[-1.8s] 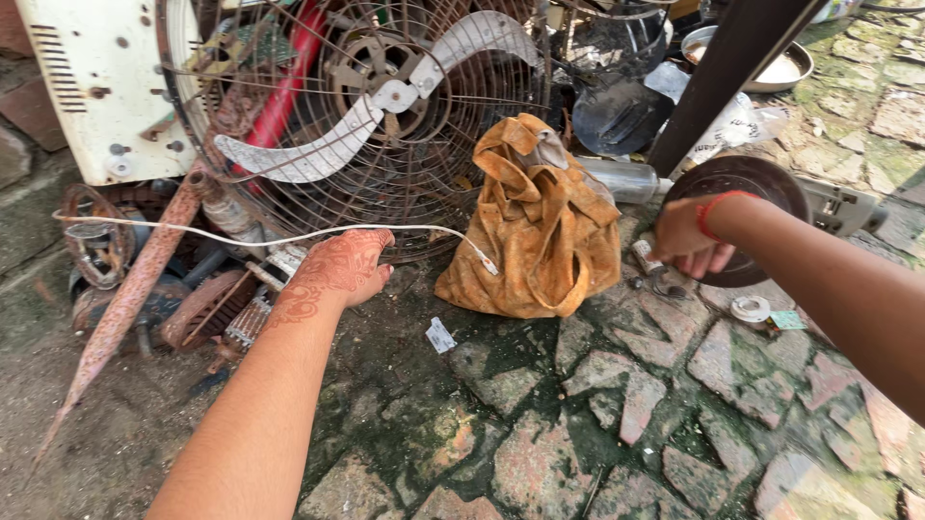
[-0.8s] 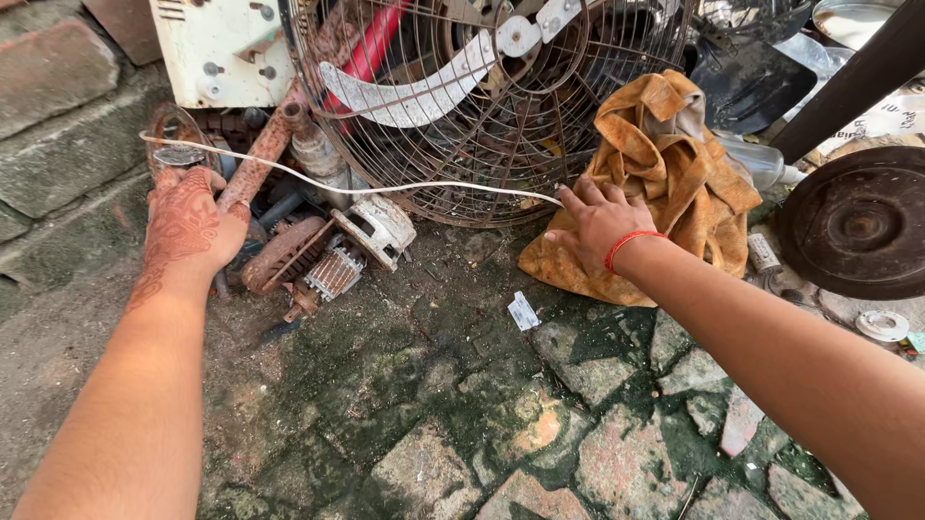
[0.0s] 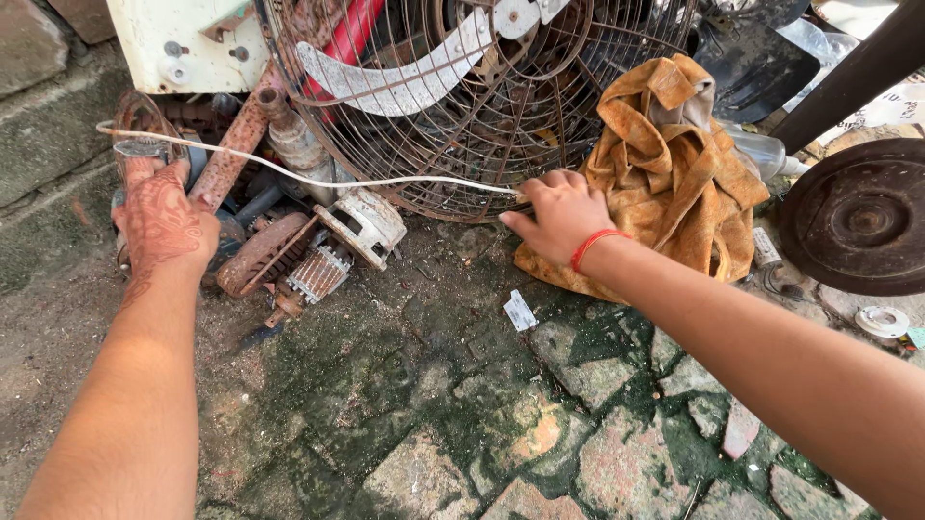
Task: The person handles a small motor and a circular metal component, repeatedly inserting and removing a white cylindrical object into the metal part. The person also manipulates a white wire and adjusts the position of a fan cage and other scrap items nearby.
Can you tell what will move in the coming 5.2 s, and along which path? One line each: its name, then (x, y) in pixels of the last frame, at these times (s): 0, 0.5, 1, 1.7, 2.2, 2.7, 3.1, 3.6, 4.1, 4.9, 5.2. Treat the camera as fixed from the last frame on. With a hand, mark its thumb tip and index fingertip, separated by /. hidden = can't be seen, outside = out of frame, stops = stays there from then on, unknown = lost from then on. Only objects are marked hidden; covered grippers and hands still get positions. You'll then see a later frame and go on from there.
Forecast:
rusty round speaker frame: (147, 144) (140, 146) (108, 148) (118, 156) (153, 161) (153, 172) (183, 196) (196, 184) (194, 199) stops
small round metal motor: hidden hidden hidden hidden hidden (152, 202) (152, 202) (164, 194) (173, 187) (647, 220) (816, 252)
left hand: (199, 201)/(188, 166) (165, 156)/(139, 143) (103, 185)/(47, 121) (106, 198)/(77, 154) (132, 204)/(131, 142) (222, 213)/(217, 219) (226, 256)/(224, 223) (269, 192)/(227, 136) (221, 207)/(198, 164) (576, 245)/(561, 182) (685, 293)/(677, 218)
right hand: (502, 216)/(526, 185) (458, 233)/(468, 212) (460, 236)/(465, 216) (474, 241)/(481, 222) (457, 244)/(463, 220) (410, 261)/(415, 238) (369, 287)/(374, 269) (353, 298)/(357, 280) (372, 287)/(376, 272) (571, 195)/(542, 204) (688, 287)/(671, 195)

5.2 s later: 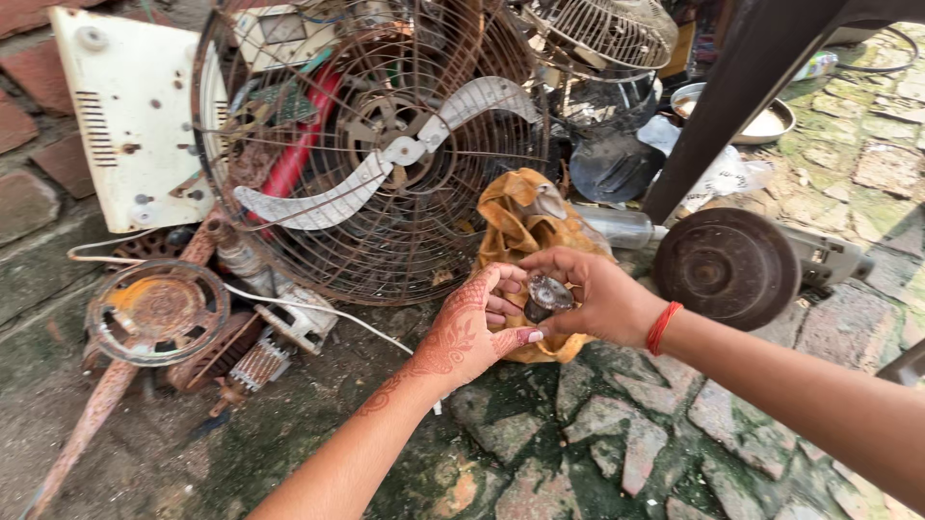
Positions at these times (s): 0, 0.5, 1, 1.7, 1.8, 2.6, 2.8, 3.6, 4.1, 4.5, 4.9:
small round metal motor: (546, 296) (579, 283) (561, 279) (561, 270) (561, 269) (540, 267) (538, 268) (680, 328) (732, 349) (694, 347) (694, 347)
left hand: (538, 338)/(525, 282) (561, 309)/(541, 290) (550, 287)/(528, 280) (547, 286)/(538, 274) (546, 287)/(538, 274) (528, 280)/(510, 268) (529, 280)/(507, 271) (539, 297)/(522, 283) (528, 312)/(512, 289) (512, 315)/(496, 290) (452, 317)/(438, 293)
right hand: (541, 333)/(520, 266) (555, 308)/(544, 237) (548, 304)/(530, 257) (548, 306)/(541, 260) (546, 303)/(539, 256) (536, 296)/(525, 250) (537, 295)/(523, 250) (634, 311)/(627, 303) (744, 360)/(723, 323) (674, 298)/(673, 273) (540, 329)/(609, 348)

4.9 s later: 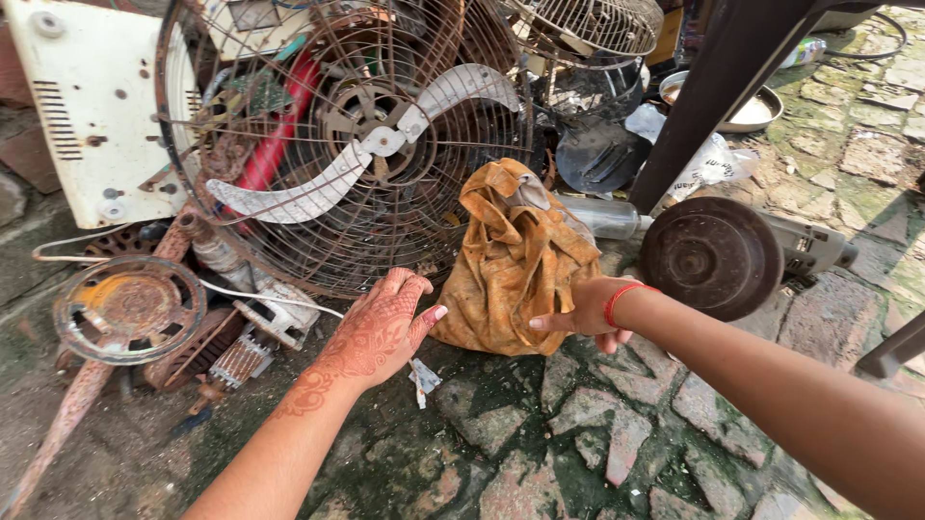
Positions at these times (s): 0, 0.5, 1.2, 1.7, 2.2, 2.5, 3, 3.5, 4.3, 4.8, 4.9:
rusty round speaker frame: (130, 308) (130, 308) (130, 308) (149, 300) (147, 298) (148, 299) (132, 302) (168, 355) (349, 359) (378, 358) (379, 360)
left hand: (442, 312)/(427, 288) (386, 325)/(372, 302) (155, 315)/(122, 278) (136, 304)/(94, 278) (102, 316)/(92, 285) (107, 314)/(96, 295) (121, 326)/(88, 308) (120, 336)/(134, 298) (321, 339)/(328, 315) (350, 364)/(360, 345) (357, 379)/(355, 351)
right hand: (532, 323)/(601, 342) (553, 309)/(585, 322) (389, 300)/(398, 263) (282, 357)/(289, 312) (285, 364)/(291, 332) (287, 371)/(292, 339) (299, 368)/(303, 332) (303, 358)/(308, 316) (381, 347)/(385, 332) (416, 359)/(396, 334) (427, 369)/(396, 340)

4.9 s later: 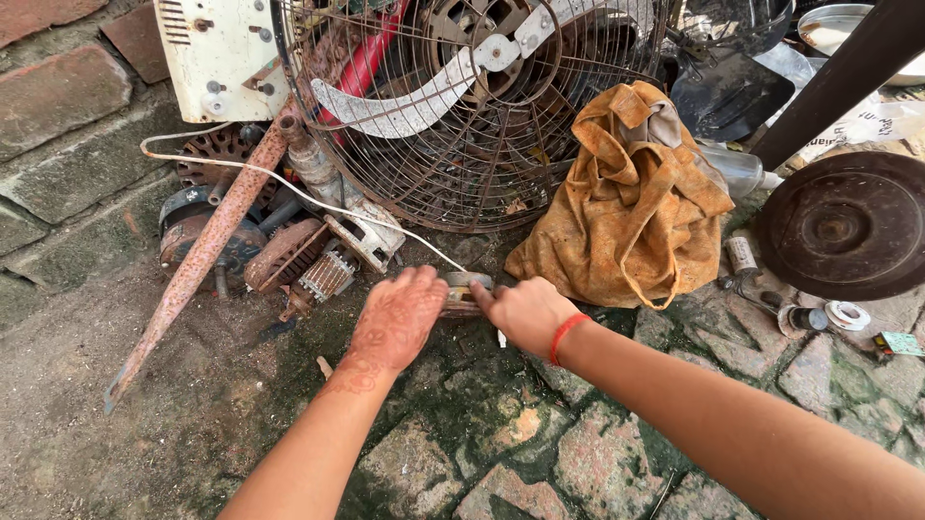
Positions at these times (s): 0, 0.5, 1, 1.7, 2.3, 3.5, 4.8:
rusty round speaker frame: (464, 295) (467, 313) (461, 325) (462, 323) (459, 327) (468, 319) (527, 321)
left hand: (436, 312)/(436, 283) (433, 308)/(440, 326) (433, 322)/(433, 327) (434, 320)/(429, 323) (428, 324)/(426, 329) (445, 312)/(436, 313) (538, 302)/(518, 321)
right hand: (508, 310)/(477, 278) (505, 353)/(481, 311) (521, 314)/(509, 280) (500, 347)/(506, 303) (490, 347)/(499, 298) (507, 321)/(496, 293) (842, 263)/(834, 252)

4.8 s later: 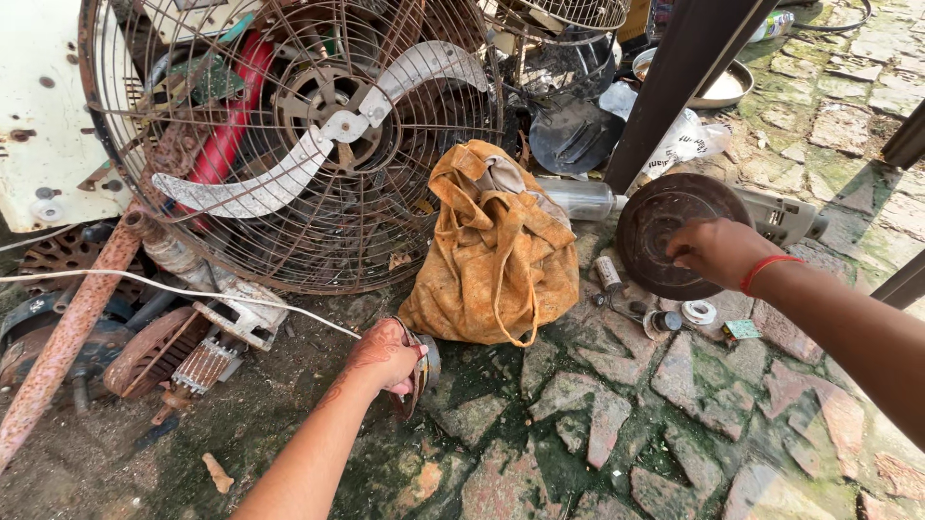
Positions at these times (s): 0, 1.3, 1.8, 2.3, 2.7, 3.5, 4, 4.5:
rusty round speaker frame: (419, 368) (425, 367) (421, 368) (375, 381) (389, 398) (373, 390) (391, 395) (432, 394)
left hand: (427, 348)/(410, 371) (441, 347)/(424, 355) (419, 351)/(407, 348) (350, 372)/(358, 359) (332, 354)/(330, 335) (331, 412)/(322, 390) (336, 411)/(324, 381) (346, 407)/(335, 378)
right hand: (677, 265)/(671, 256) (692, 244)/(697, 231) (612, 226)/(613, 216) (393, 373)/(378, 341) (398, 362)/(400, 368) (370, 358)/(380, 369) (422, 401)/(415, 401) (495, 409)/(476, 392)

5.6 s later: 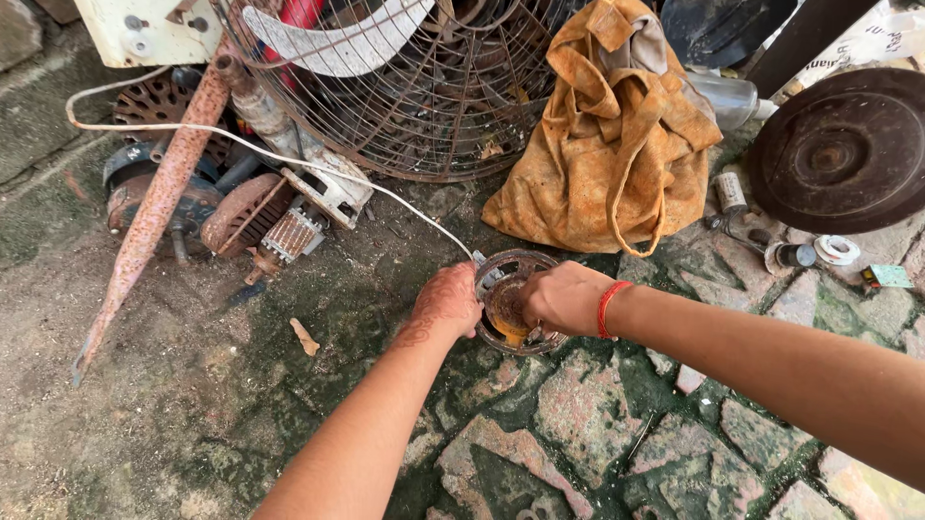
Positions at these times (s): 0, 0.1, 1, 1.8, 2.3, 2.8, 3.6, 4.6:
rusty round speaker frame: (517, 302) (518, 301) (519, 301) (517, 302) (518, 301) (515, 303) (522, 289) (505, 287)
left hand: (478, 310)/(472, 278) (479, 308)/(473, 277) (478, 307)/(473, 293) (481, 316)/(475, 277) (483, 317)/(482, 285) (484, 316)/(483, 284) (542, 344)/(528, 306) (477, 273)/(490, 280)
right hand: (546, 325)/(536, 323) (546, 331)/(537, 324) (548, 311)/(533, 305) (540, 326)/(548, 287) (546, 319)/(544, 291) (552, 321)/(561, 273) (561, 292)/(564, 299) (521, 298)/(512, 269)

